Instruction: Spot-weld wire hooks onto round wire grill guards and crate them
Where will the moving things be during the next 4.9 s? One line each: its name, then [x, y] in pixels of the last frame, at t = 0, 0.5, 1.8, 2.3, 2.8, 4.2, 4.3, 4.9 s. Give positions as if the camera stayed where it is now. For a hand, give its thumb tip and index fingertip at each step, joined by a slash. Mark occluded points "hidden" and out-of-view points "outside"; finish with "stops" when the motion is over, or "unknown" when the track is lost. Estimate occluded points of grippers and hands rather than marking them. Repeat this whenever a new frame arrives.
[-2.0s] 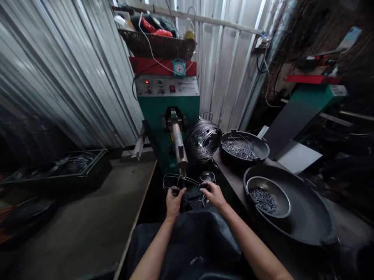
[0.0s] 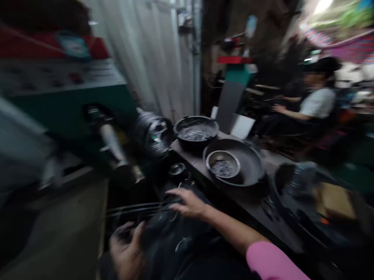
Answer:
round wire grill guard: [140, 216] [118, 214] hidden hidden [137, 213] [123, 231] [124, 228] [133, 223]
dark metal pliers: [268, 208] [268, 208] hidden hidden [213, 185] [125, 223] [120, 222] [134, 210]
left hand: [141, 228]/[131, 228] [147, 214]/[129, 218] unknown
right hand: [169, 210]/[164, 197] [152, 204]/[150, 191] [255, 198]/[253, 192] [261, 205]/[264, 198] [223, 195]/[220, 181] [165, 208]/[145, 206] [162, 204]/[145, 203] [169, 203]/[153, 195]

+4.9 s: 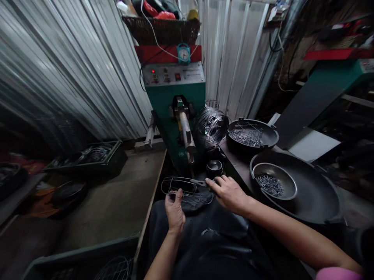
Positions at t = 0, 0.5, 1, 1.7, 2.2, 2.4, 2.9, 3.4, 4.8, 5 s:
round wire grill guard: [187, 192] [181, 187] [185, 181] [189, 193] [189, 198] [193, 198] [193, 200] [194, 179] [195, 172] [195, 172]
dark metal pliers: [205, 184] [262, 220] hidden hidden hidden [317, 257] stops
left hand: [180, 189]/[176, 193] [172, 189]/[168, 194] [178, 184]/[175, 191] [177, 195]/[178, 197] [184, 210]/[182, 192] [188, 206]/[189, 190] [188, 205]/[189, 195] [187, 184]/[188, 174] [186, 171]/[191, 161] [185, 169]/[191, 159]
right hand: [217, 192]/[206, 179] [268, 232]/[261, 214] [309, 247]/[321, 243] [205, 187]/[202, 181] [204, 191]/[199, 187] [205, 192]/[201, 187] [206, 193]/[197, 187] [201, 173]/[196, 169] [199, 166]/[197, 163] [198, 168]/[198, 164]

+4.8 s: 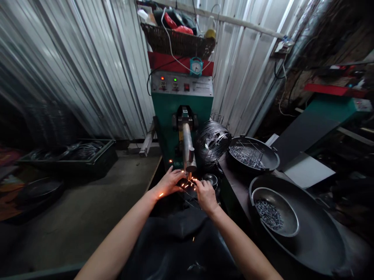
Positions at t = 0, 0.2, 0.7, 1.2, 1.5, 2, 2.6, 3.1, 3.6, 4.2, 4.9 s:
small curved wire hooks: [195, 267] [195, 267] [195, 267] [195, 267] [198, 250] hidden hidden [203, 246] [217, 241] [213, 245] [210, 253]
left hand: [181, 189]/[188, 178] [180, 187]/[188, 176] [178, 187]/[184, 176] [148, 221]/[143, 217] [157, 223]/[152, 218] [158, 224]/[154, 218] [159, 225]/[155, 218] [159, 225]/[155, 218] [167, 229]/[162, 220] [211, 268]/[214, 237] [211, 275]/[217, 242]
right hand: [196, 185]/[195, 181] [195, 187]/[195, 182] [196, 194]/[196, 185] [208, 250]/[204, 247] [197, 265]/[198, 256] [194, 269]/[192, 276] [196, 274]/[193, 272] [206, 252]/[202, 255] [217, 247]/[215, 249] [209, 249]/[209, 250] [208, 256]/[207, 255]

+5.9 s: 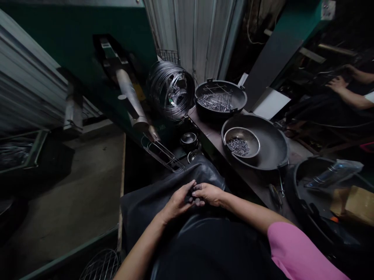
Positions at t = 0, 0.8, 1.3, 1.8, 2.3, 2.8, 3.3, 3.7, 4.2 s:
round wire grill guard: [163, 154] [163, 154] [163, 154] [165, 155] [127, 172] [134, 184] [147, 158] stops
small curved wire hooks: [193, 190] [199, 170] [204, 168] [201, 168] [204, 169] [209, 166] [211, 164] stops
left hand: [194, 201]/[195, 181] [173, 172]/[179, 171] [174, 169]/[185, 163] [172, 166]/[178, 164] [141, 190]/[145, 190] [121, 207]/[110, 207] [138, 171]/[121, 162] [139, 174]/[122, 169] [136, 171]/[126, 171]
right hand: [191, 195]/[190, 195] [202, 173]/[197, 172] [204, 172]/[203, 171] [201, 170]/[200, 171] [203, 171]/[203, 171] [209, 167]/[208, 167] [210, 165]/[210, 165] stops

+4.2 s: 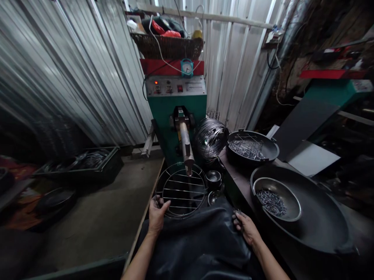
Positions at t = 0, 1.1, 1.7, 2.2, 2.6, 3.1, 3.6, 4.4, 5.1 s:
round wire grill guard: [182, 190] [179, 190] [176, 183] [180, 181] [178, 178] [177, 176] [175, 174] [177, 173] [178, 172]
small curved wire hooks: [237, 212] [232, 211] [207, 191] [213, 193] [197, 181] [196, 178] [193, 182] [194, 180] [194, 178]
left hand: [169, 200]/[160, 197] [165, 200]/[158, 208] [160, 187]/[153, 195] [166, 185]/[160, 192] [164, 179]/[158, 185] [164, 178]/[157, 184] [163, 176]/[156, 182] [165, 174]/[158, 181] [167, 173]/[160, 179]
right hand: [234, 214]/[234, 213] [230, 212]/[230, 211] [209, 190]/[207, 191] [214, 194]/[214, 194] [197, 184]/[196, 184] [196, 181]/[194, 180] [192, 185]/[189, 185] [193, 182]/[192, 183] [193, 180]/[192, 181]

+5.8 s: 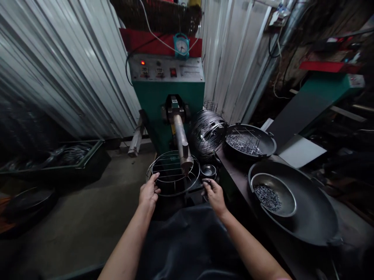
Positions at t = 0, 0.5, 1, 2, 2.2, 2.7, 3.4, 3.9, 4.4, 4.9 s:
small curved wire hooks: [205, 180] [223, 203] [219, 204] [193, 185] [194, 184] [191, 184] [191, 178] [194, 177] [207, 192] [219, 206]
left hand: [160, 173]/[153, 180] [161, 172]/[154, 180] [161, 172]/[154, 180] [162, 179]/[155, 186] [162, 179]/[154, 186] [161, 179]/[153, 185] [162, 175]/[156, 183] [162, 174]/[155, 183] [148, 179]/[152, 186] [155, 172]/[150, 178]
right hand: [205, 183]/[202, 182] [223, 206]/[220, 202] [218, 207]/[217, 209] [191, 188]/[189, 187] [192, 186]/[190, 186] [189, 188]/[187, 188] [189, 182]/[187, 183] [192, 179]/[189, 179] unknown

